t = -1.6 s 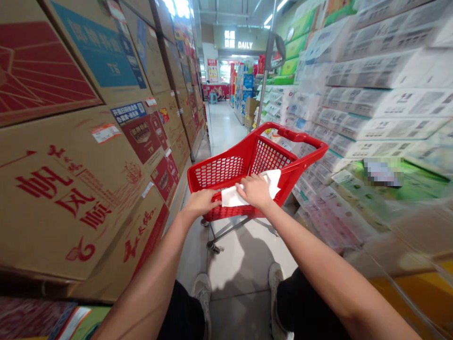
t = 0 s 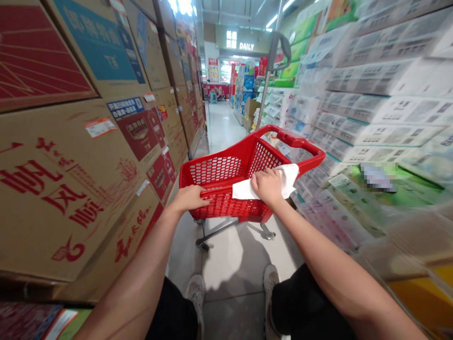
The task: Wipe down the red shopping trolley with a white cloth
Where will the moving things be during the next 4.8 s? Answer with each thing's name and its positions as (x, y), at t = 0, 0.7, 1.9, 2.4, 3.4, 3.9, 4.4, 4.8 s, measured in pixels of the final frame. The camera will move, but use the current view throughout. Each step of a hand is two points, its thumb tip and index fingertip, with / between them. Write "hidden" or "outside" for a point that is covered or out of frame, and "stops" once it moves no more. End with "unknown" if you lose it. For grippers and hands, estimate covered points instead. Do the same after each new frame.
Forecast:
red shopping trolley: (241, 177) (242, 175) (242, 174) (243, 174) (245, 175) (241, 176) (236, 180) (230, 184)
white cloth: (269, 183) (256, 185) (270, 180) (254, 186) (252, 188) (275, 178) (260, 190) (270, 185)
left hand: (210, 201)/(204, 200) (211, 200)/(202, 201) (215, 201)/(204, 201) (215, 201)/(206, 202) (219, 202)/(210, 203) (212, 199)/(204, 195) (220, 199)/(214, 194) (206, 195)/(204, 195)
right hand: (253, 176)/(255, 181) (244, 178)/(247, 184) (246, 183)/(254, 181) (235, 188)/(245, 186) (232, 191)/(244, 188) (250, 179)/(260, 177) (234, 190)/(245, 188) (249, 187)/(257, 184)

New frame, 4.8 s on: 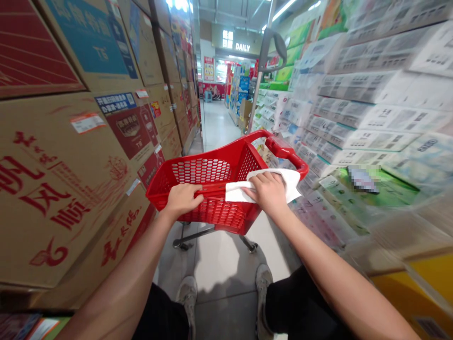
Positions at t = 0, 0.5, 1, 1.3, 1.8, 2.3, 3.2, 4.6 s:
white cloth: (265, 186) (278, 182) (271, 185) (266, 176) (262, 174) (248, 179) (263, 180) (274, 174)
left hand: (201, 194)/(199, 195) (189, 186)/(188, 193) (244, 189)/(244, 195) (219, 185)/(218, 194) (184, 174)/(196, 171) (199, 174)/(196, 185) stops
right hand: (245, 187)/(252, 184) (274, 185)/(274, 175) (283, 184)/(271, 171) (276, 176)/(269, 158) (271, 160)/(269, 165) (240, 168)/(242, 163) (251, 169)/(252, 164) (262, 161)/(262, 163)

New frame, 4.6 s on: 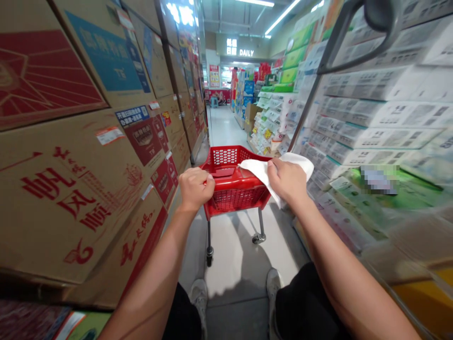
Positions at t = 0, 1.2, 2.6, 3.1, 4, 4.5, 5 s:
red shopping trolley: (237, 184) (239, 183) (240, 182) (235, 182) (247, 183) (250, 191) (257, 193)
left hand: (210, 176)/(206, 188) (211, 177)/(208, 188) (214, 177)/(209, 188) (187, 169)/(195, 170) (244, 193)/(237, 195) (208, 187)/(211, 189) (210, 180)/(199, 188)
right hand: (268, 164)/(268, 166) (261, 167)/(259, 165) (291, 167)/(285, 168) (288, 173)/(282, 180) unknown

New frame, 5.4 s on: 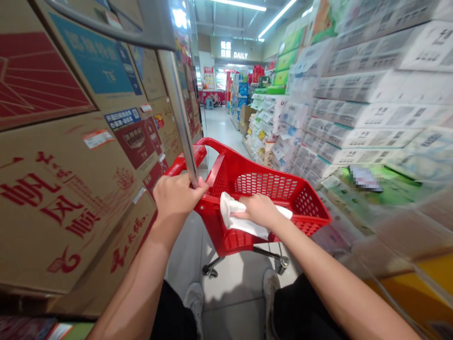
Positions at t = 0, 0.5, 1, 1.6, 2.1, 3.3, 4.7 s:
red shopping trolley: (244, 198) (240, 191) (230, 191) (229, 189) (221, 188) (220, 187) (225, 189)
white cloth: (248, 214) (257, 208) (266, 208) (254, 208) (248, 202) (227, 197) (265, 196)
left hand: (198, 181)/(192, 186) (221, 189)/(222, 181) (220, 196)/(215, 191) (215, 194)/(208, 190) (208, 192)/(201, 189) (210, 190)/(205, 191) (221, 192)/(213, 189)
right hand: (232, 213)/(244, 208) (241, 206)/(250, 200) (254, 205)/(264, 201) (240, 200)/(248, 198) (237, 196)/(244, 196) (220, 192)/(225, 189) (258, 191)/(267, 190)

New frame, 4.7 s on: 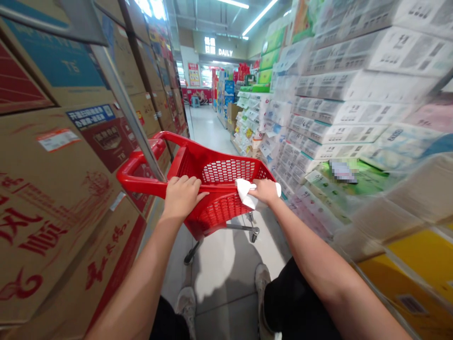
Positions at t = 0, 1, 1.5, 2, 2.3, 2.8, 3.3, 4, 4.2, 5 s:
white cloth: (253, 193) (250, 194) (246, 199) (234, 197) (230, 200) (257, 196) (231, 200) (247, 197) (225, 198) (253, 195)
right hand: (245, 189)/(254, 187) (241, 190)/(247, 188) (236, 192)/(245, 190) (225, 190)/(232, 189) (220, 192)/(228, 190) (251, 192)/(256, 192) (223, 193)/(227, 192) (239, 192)/(244, 191) (216, 191)/(223, 190) (244, 190)/(252, 189)

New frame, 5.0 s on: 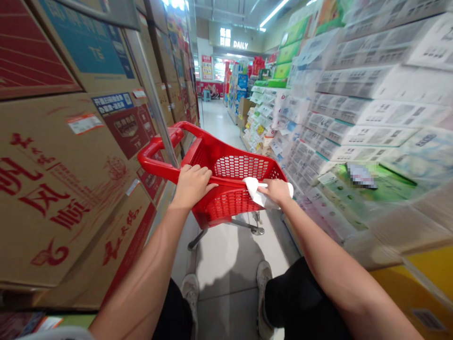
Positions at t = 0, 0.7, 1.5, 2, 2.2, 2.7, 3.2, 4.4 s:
white cloth: (263, 193) (257, 192) (231, 194) (258, 192) (237, 192) (253, 192) (230, 192) (249, 192)
right hand: (255, 187)/(263, 186) (251, 187)/(260, 188) (224, 184)/(232, 184) (250, 187)/(258, 188) (230, 183)/(238, 183) (246, 187)/(257, 186) (223, 183)/(228, 182) (245, 184)/(245, 184)

